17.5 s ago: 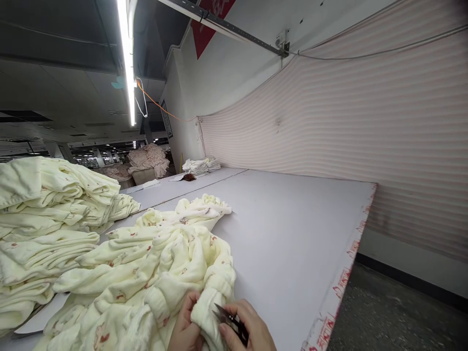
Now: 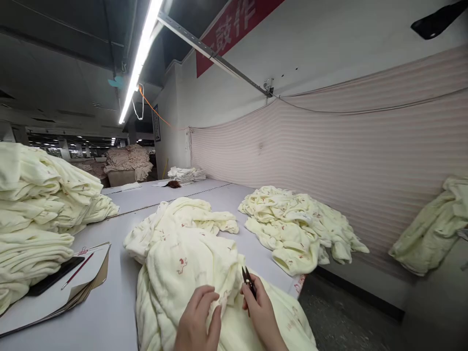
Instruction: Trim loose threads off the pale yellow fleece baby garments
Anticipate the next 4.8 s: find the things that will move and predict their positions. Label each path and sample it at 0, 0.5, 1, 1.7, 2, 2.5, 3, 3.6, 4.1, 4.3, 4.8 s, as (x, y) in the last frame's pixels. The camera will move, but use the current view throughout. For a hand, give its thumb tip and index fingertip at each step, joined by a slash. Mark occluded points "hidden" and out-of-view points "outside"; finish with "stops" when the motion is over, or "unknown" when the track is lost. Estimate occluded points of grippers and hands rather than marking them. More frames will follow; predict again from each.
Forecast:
black thread snips: (249, 283) (238, 261) (231, 257) (223, 257) (223, 257) (227, 257) (245, 250) (259, 250) (248, 255) (237, 269) (249, 253)
pale yellow fleece garment: (205, 292) (208, 261) (207, 254) (202, 247) (202, 247) (203, 247) (208, 246) (218, 247) (214, 252) (216, 252) (207, 247)
left hand: (214, 306)/(219, 302) (214, 262)/(218, 263) (216, 256)/(218, 256) (212, 250)/(216, 251) (212, 250)/(216, 251) (211, 251)/(215, 251) (192, 231)/(190, 232) (189, 216)/(192, 217) (185, 219)/(184, 221) (215, 219)/(217, 222) (243, 259)/(235, 262)
right hand: (245, 283)/(243, 278) (233, 260)/(231, 262) (235, 262)/(229, 257) (222, 256)/(218, 254) (222, 255)/(218, 256) (223, 255)/(218, 257) (236, 244)/(233, 252) (255, 247)/(254, 254) (243, 254)/(240, 252) (228, 266)/(231, 274) (243, 253)/(243, 256)

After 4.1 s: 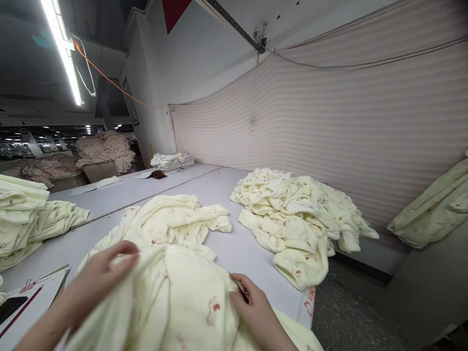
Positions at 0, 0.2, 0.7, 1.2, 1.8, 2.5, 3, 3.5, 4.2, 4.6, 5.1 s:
black thread snips: (241, 290) (225, 322) (243, 285) (235, 308) (228, 310) (221, 287) (209, 310) (251, 300) (256, 293) (240, 295) (213, 335)
pale yellow fleece garment: (186, 302) (188, 306) (178, 288) (174, 298) (169, 309) (169, 307) (165, 309) (176, 322) (174, 318) (176, 325) (169, 324)
left hand: (132, 257)/(135, 255) (185, 249)/(190, 250) (233, 307)/(221, 308) (206, 303)/(202, 311) (201, 314)/(199, 321) (182, 314)/(189, 307) (169, 316)/(182, 299) (118, 259)/(133, 254) unknown
right hand: (233, 290)/(229, 283) (209, 321)/(215, 332) (233, 287)/(234, 288) (226, 311)/(222, 305) (219, 307)/(214, 304) (228, 297)/(221, 291) (201, 314)/(195, 308) (238, 295)/(243, 301) (245, 296)/(242, 291) (235, 299)/(231, 300) (199, 337)/(199, 327)

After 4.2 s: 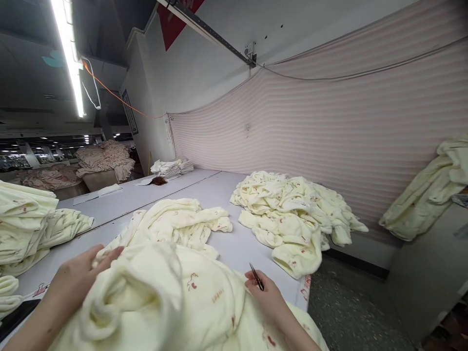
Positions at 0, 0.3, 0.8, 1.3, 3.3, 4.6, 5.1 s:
black thread snips: (257, 278) (243, 280) (222, 308) (216, 306) (201, 303) (214, 305) (203, 290)
pale yellow fleece garment: (186, 302) (190, 305) (185, 300) (182, 302) (175, 302) (175, 321) (165, 319)
right hand: (247, 281)/(245, 277) (239, 283)/(236, 284) (211, 309)/(210, 303) (213, 314)/(206, 299) (197, 304)/(193, 298) (212, 310)/(208, 303) (195, 291)/(197, 301)

